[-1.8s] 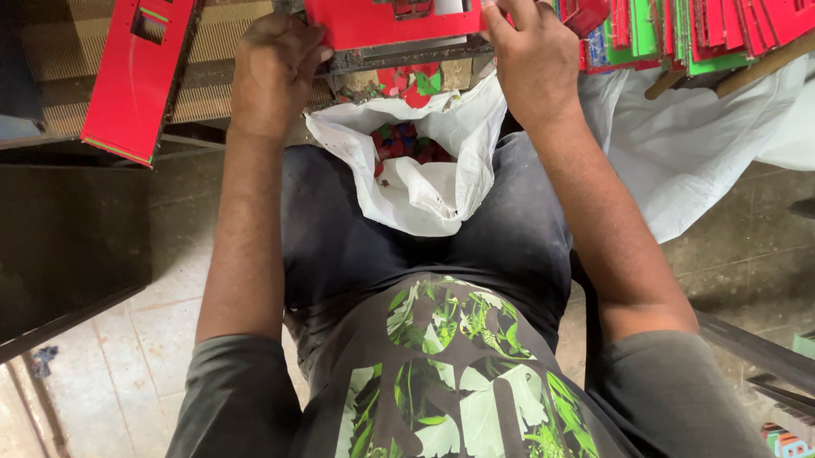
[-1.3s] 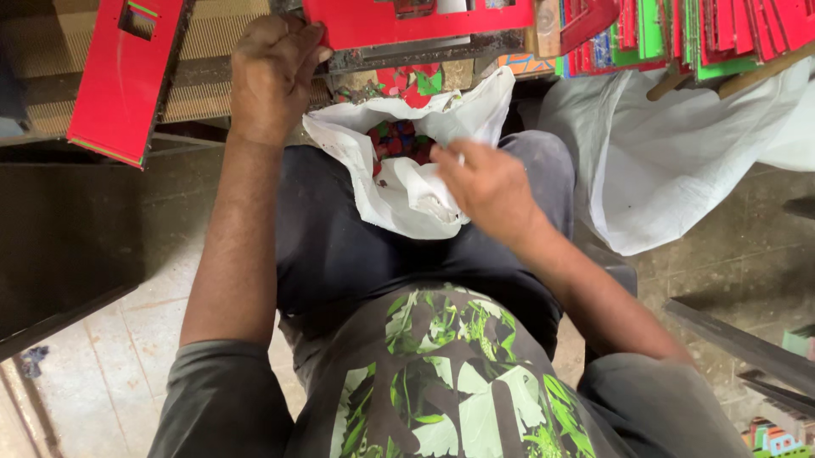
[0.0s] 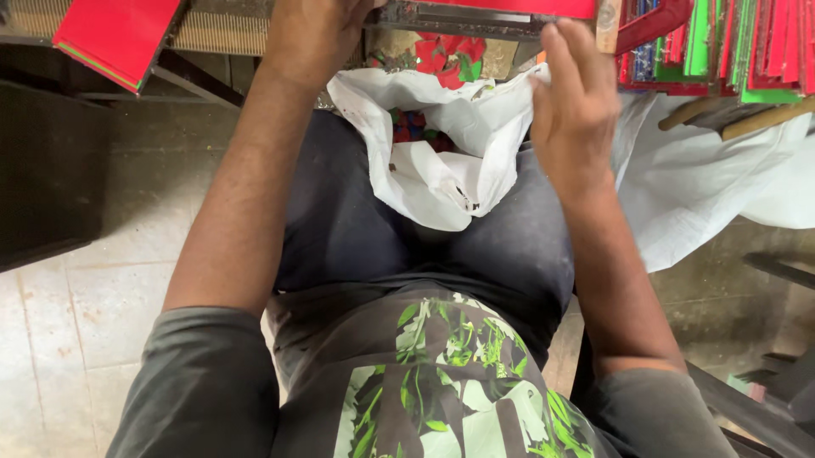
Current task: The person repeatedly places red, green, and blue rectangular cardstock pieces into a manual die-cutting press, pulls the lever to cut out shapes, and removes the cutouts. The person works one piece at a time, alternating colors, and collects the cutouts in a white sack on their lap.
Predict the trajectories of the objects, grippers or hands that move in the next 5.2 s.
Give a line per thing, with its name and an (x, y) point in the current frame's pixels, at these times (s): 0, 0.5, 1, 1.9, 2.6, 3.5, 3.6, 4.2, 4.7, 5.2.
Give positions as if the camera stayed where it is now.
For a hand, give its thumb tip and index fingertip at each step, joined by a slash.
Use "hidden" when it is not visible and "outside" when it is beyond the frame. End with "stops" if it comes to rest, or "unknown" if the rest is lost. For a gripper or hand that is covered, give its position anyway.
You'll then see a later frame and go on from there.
red rectangular card with window cutouts: hidden (471, 5) (440, 18) outside outside outside outside outside outside hidden
red rectangular card with window cutouts: (121, 28) (121, 28) (121, 28) (225, 12) (503, 57) (495, 37) (497, 36) (492, 11) (503, 1) outside
right hand: (529, 78)/(548, 22) (544, 3)/outside (528, 54)/(515, 43) outside (540, 104)/(552, 68) (557, 91)/(561, 69) (559, 87)/(565, 66) (570, 50)/(574, 37) (575, 37)/(582, 25) (477, 198)/(473, 182)

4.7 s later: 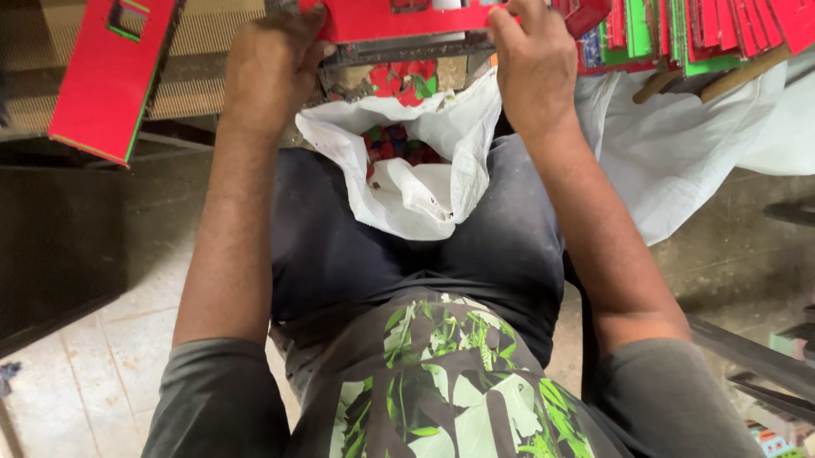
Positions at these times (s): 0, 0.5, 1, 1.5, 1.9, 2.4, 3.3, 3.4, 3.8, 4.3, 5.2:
red rectangular card with window cutouts: (407, 15) (407, 3) (414, 3) (395, 15) (392, 19) (392, 19) (605, 5) (637, 3) outside stops
red rectangular card with window cutouts: (112, 71) (112, 71) (112, 71) (112, 71) (112, 71) (112, 71) (139, 57) (138, 61) (378, 87) (419, 46) (418, 38)
left hand: (322, 47)/(318, 7) (322, 52)/(313, 10) (321, 41)/(314, 1) (324, 41)/(314, 12) (328, 42)/(314, 11) (332, 49)/(323, 23) (145, 150)/(100, 135) (142, 155)/(91, 139) (299, 160)/(280, 88) (340, 101)/(331, 31) (345, 85)/(330, 42)
right hand: (494, 32)/(495, 20) (436, 201)/(429, 186) (444, 181)/(438, 159) (480, 31)/outside (480, 19)/(463, 9) (473, 26)/(457, 13) (794, 1)/(800, 4) (794, 3)/outside (496, 136)/(503, 94) (500, 73)/(499, 49) (499, 68)/(498, 46)

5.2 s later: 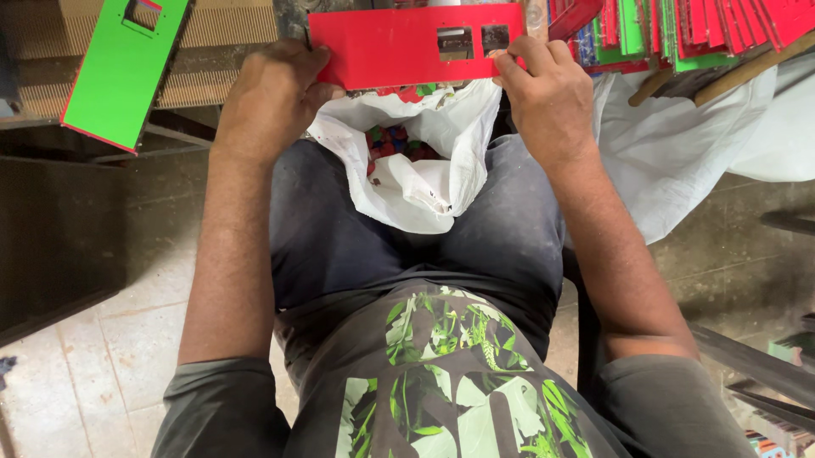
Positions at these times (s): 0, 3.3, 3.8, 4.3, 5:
red rectangular card with window cutouts: (418, 46) (398, 31) (767, 66) (786, 46) (807, 24)
green rectangular card with window cutouts: (125, 66) (125, 66) (131, 46) (169, 92) (439, 60)
right hand: (501, 78)/(500, 57) (500, 47)/(489, 38) (741, 171)/(768, 147) (793, 41)/(795, 40) (498, 96)/(493, 66)

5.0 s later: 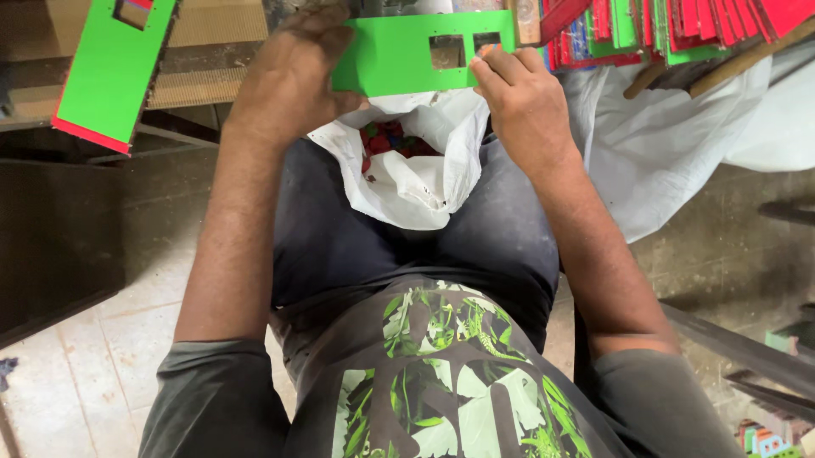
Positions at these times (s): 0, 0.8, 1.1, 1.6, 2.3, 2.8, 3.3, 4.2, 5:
green rectangular card with window cutouts: (420, 53) (403, 44) (403, 44) (387, 26) (403, 16) (403, 13) (399, 12) (401, 23) (783, 58)
green rectangular card with window cutouts: (115, 61) (115, 61) (115, 61) (115, 61) (115, 61) (115, 61) (115, 61) (115, 61) (142, 27)
left hand: (356, 100)/(347, 34) (330, 99)/(316, 54) (331, 98)/(316, 54) (322, 63)/(310, 24) (317, 48)/(304, 9) (316, 51)/(304, 14) (315, 56)/(300, 12) (316, 68)/(302, 23) (163, 123)/(105, 93)
right hand: (480, 88)/(473, 58) (480, 80)/(476, 59) (488, 72)/(476, 54) (488, 40)/(476, 26) (462, 62)/(457, 43) (450, 84)/(448, 59) (452, 101)/(455, 71) (480, 46)/(458, 17) (771, 187)/(799, 155)

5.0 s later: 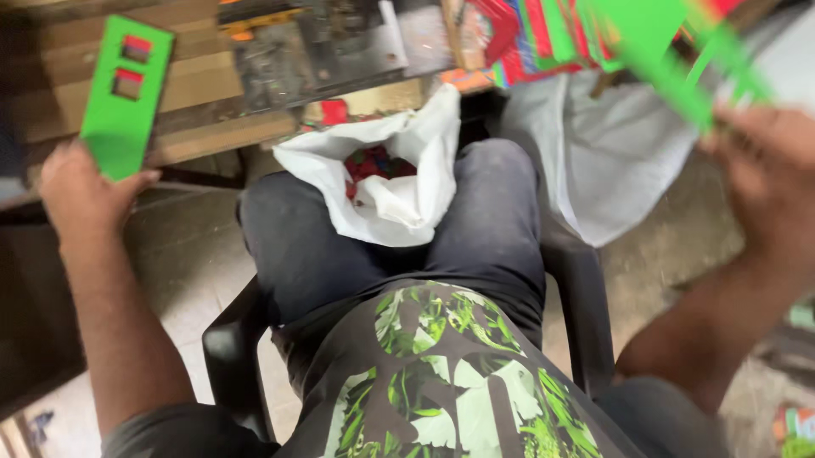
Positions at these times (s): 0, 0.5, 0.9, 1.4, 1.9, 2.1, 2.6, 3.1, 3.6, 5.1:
green rectangular card with window cutouts: (669, 38) outside outside stops
green rectangular card with window cutouts: (126, 97) (127, 130) (339, 117) (344, 77) (340, 74) (338, 74) (337, 51) (341, 44) (342, 42) (337, 36)
left hand: (154, 176)/(100, 158) (140, 217)/(76, 190) (294, 179)/(271, 128) (293, 142)/(269, 86) (289, 139)/(265, 93) (288, 137)/(264, 92) (284, 112)/(262, 69) (285, 94)/(261, 51) (286, 95)/(263, 54) (278, 97)/(253, 54)

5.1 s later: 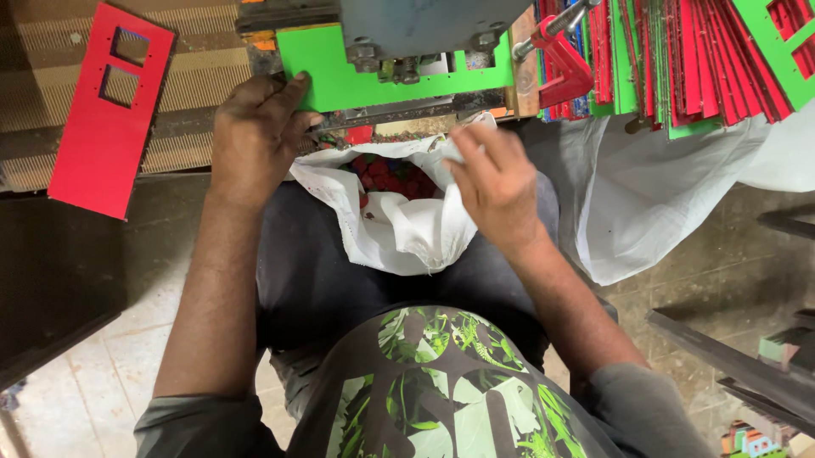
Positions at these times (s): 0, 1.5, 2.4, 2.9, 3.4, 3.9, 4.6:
green rectangular card with window cutouts: (395, 74) (812, 62) (767, 45) stops
red rectangular card with window cutouts: (112, 112) (122, 92) (338, 149) (394, 106) (395, 98) (400, 63) (404, 64)
left hand: (318, 120)/(301, 76) (151, 186)/(100, 163) (262, 218)/(242, 158) (327, 153)/(317, 100) (329, 150)/(304, 103) (336, 102)/(309, 65) (330, 97)/(308, 58)
right hand: (445, 162)/(453, 131) (799, 118)/outside (448, 196)/(449, 159) (457, 135)/(465, 107) (465, 129)/(473, 101) (482, 79)/(493, 65) (398, 271)/(399, 260)

